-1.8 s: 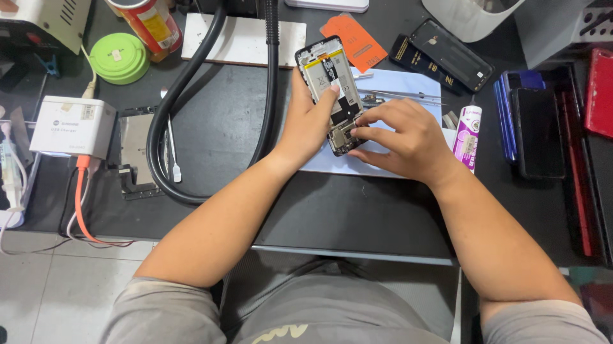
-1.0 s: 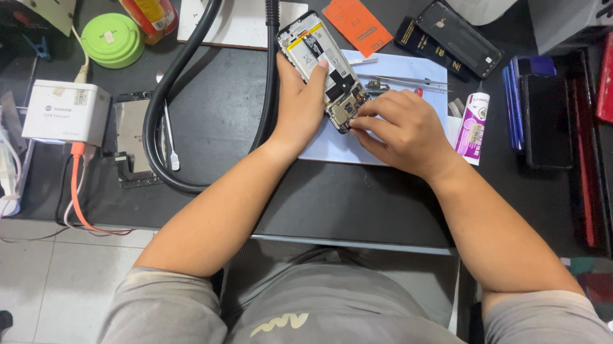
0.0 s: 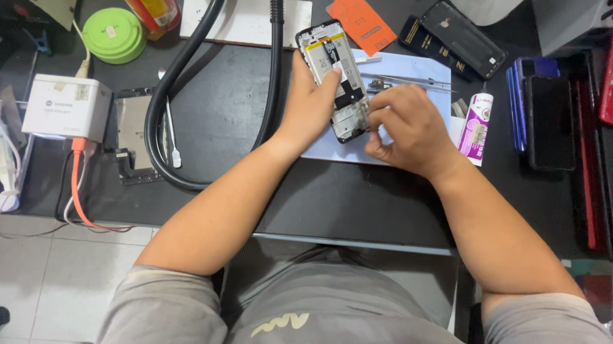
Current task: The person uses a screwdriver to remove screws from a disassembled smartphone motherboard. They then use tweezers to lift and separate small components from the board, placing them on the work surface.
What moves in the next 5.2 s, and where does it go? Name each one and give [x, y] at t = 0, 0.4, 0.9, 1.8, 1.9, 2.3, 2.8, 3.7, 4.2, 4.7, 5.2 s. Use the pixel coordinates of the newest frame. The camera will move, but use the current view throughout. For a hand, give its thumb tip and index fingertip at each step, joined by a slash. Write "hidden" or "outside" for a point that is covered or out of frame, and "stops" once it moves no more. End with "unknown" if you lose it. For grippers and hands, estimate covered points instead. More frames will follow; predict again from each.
opened smartphone frame with battery: [333, 80] [334, 80] [327, 67] [372, 137] [375, 137] [375, 138] [381, 135] [372, 135] stops
smartphone motherboard: [362, 115] [436, 79] [451, 58] [446, 60] [441, 61] [429, 62] [417, 58] [382, 73] [386, 75] [357, 73] [334, 74]
left hand: [337, 69]/[320, 38] [333, 67]/[313, 45] [356, 71]/[305, 27] [355, 167]/[390, 112] [357, 167]/[400, 110] [359, 166]/[398, 109] [361, 164]/[401, 113] [371, 86]/[364, 81] [392, 115]/[372, 55] [372, 91]/[358, 56] [308, 43]/[362, 61]
right hand: [372, 129]/[376, 122] [459, 59]/[442, 58] [439, 66]/[449, 44] [439, 65]/[440, 44] [427, 61]/[445, 40] [422, 63]/[437, 40] [422, 64]/[434, 46] [387, 86]/[388, 62] [390, 85]/[398, 64] [373, 109]/[391, 69] [398, 93]/[401, 76]

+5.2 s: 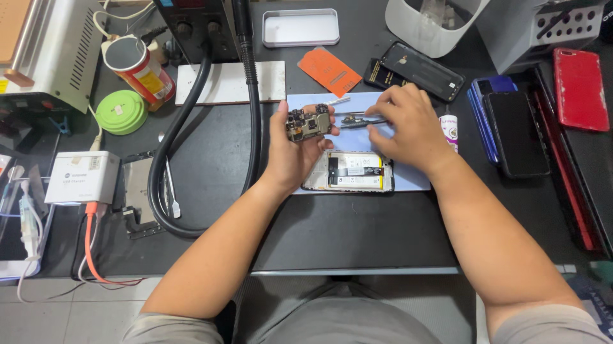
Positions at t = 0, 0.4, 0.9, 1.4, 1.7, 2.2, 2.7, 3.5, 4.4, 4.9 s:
smartphone motherboard: [308, 123] [312, 128] [324, 120] [308, 113] [305, 111] [315, 105] [340, 123] stops
screwdriver with red cap: [360, 123] [360, 125] [371, 133] [357, 133] stops
left hand: [282, 102]/[331, 110] [282, 108]/[336, 118] [296, 107]/[343, 100] [275, 99]/[323, 96] [275, 99]/[315, 91] [312, 111]/[317, 94] [340, 131]/[342, 122] [336, 130]/[335, 121] [333, 136]/[336, 115] [334, 136]/[336, 116]
right hand: [370, 131]/[369, 116] [362, 136]/[363, 125] [363, 137]/[360, 121] [381, 120]/[381, 112] [381, 115]/[382, 99] [353, 141]/[360, 123] [353, 133]/[359, 107] [346, 136]/[349, 121] [343, 138]/[344, 119] [342, 138]/[344, 119]

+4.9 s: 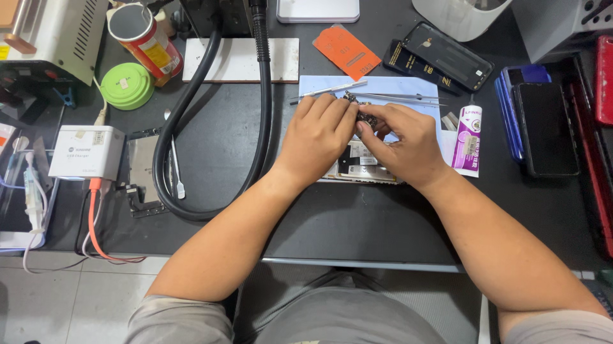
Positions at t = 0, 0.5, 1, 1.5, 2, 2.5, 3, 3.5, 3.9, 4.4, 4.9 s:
smartphone motherboard: [361, 112] [360, 112] [359, 115] [358, 114] [379, 91] [379, 91] [377, 93] [374, 94] [370, 99] [367, 104] [367, 107]
left hand: [351, 124]/[353, 102] [350, 123]/[354, 102] [347, 125]/[351, 106] [348, 123]/[346, 105] [349, 121]/[346, 112] [349, 126]/[345, 121] [342, 108]/[341, 100] [345, 126]/[341, 122] [349, 109]/[343, 92] [342, 110]/[343, 102] [344, 119]/[347, 108]
right hand: [359, 126]/[362, 106] [359, 127]/[361, 106] [358, 129]/[358, 109] [357, 129]/[358, 109] [383, 100]/[387, 83] [382, 100]/[387, 84] [382, 100]/[386, 85] [382, 101]/[384, 87] [380, 102]/[382, 89] [374, 110]/[373, 96] [376, 112]/[373, 99]

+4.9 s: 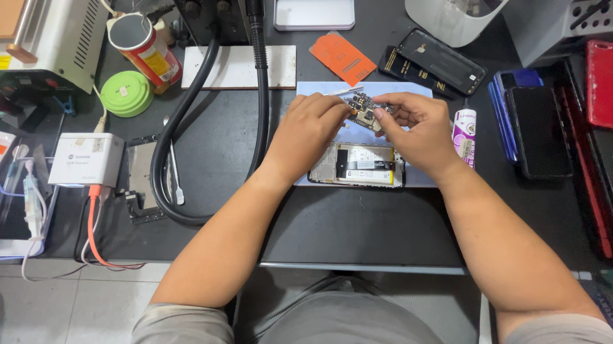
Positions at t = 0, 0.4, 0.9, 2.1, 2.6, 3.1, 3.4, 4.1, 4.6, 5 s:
smartphone motherboard: [367, 110] [371, 113] [374, 114] [377, 116] [378, 120] [381, 122] [383, 124] [386, 109] [382, 109] [366, 117]
left hand: [344, 121]/[347, 111] [341, 121]/[345, 110] [341, 127]/[351, 113] [346, 131]/[354, 114] [347, 137]/[354, 127] [345, 138]/[358, 125] [348, 141]/[363, 124] [329, 128]/[330, 128] [339, 136]/[343, 133] [343, 115]/[343, 102]
right hand: [375, 114]/[372, 102] [383, 110]/[377, 101] [386, 107]/[378, 100] [388, 105]/[381, 103] [389, 107]/[380, 104] [392, 103]/[384, 103] [391, 105]/[382, 107] [398, 94]/[392, 95] [396, 94]/[390, 95] [381, 111]/[373, 102]

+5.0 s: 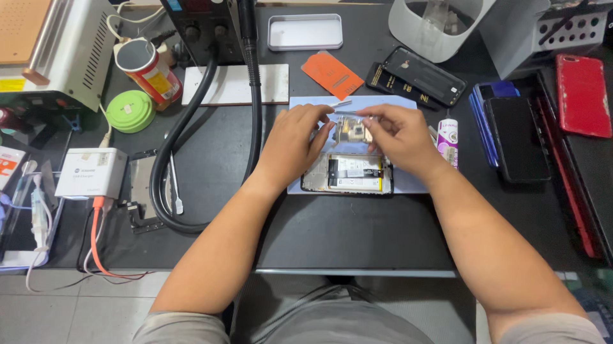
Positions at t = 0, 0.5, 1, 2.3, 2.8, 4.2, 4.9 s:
smartphone motherboard: [352, 130] [351, 132] [355, 130] [367, 129] [365, 127] [370, 130] [365, 127]
left hand: [330, 127]/[329, 116] [338, 130]/[333, 115] [330, 129]/[332, 118] [340, 143]/[347, 131] [340, 145]/[345, 133] [341, 136]/[340, 125] [339, 135]/[336, 130]
right hand: [365, 124]/[358, 116] [361, 127]/[356, 117] [351, 137]/[353, 119] [362, 129]/[356, 118] [360, 127]/[354, 117] [359, 139]/[365, 122] [353, 141]/[360, 118]

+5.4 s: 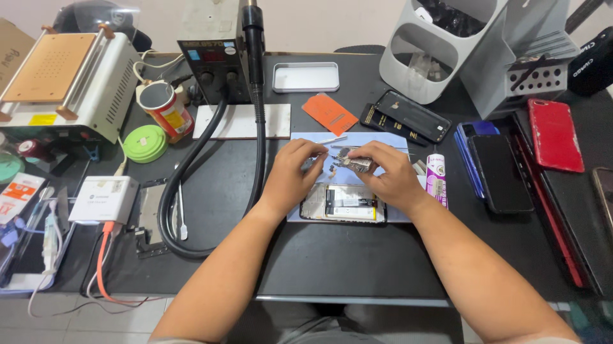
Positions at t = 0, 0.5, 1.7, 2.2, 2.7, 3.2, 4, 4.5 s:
smartphone motherboard: [353, 161] [356, 159] [365, 146] [347, 148] [346, 146] [337, 151] [310, 135] [314, 137]
left hand: [324, 159]/[323, 153] [324, 154]/[325, 144] [342, 178]/[340, 164] [331, 155]/[331, 149] [328, 156]/[325, 145] [350, 184]/[324, 129] [320, 150]/[307, 124] [324, 151]/[310, 123]
right hand: [356, 171]/[351, 155] [357, 164]/[355, 152] [359, 151]/[364, 144] [355, 156]/[352, 152] [359, 152]/[359, 150] [338, 170]/[346, 157] [371, 219]/[370, 215] [416, 165]/[422, 163]

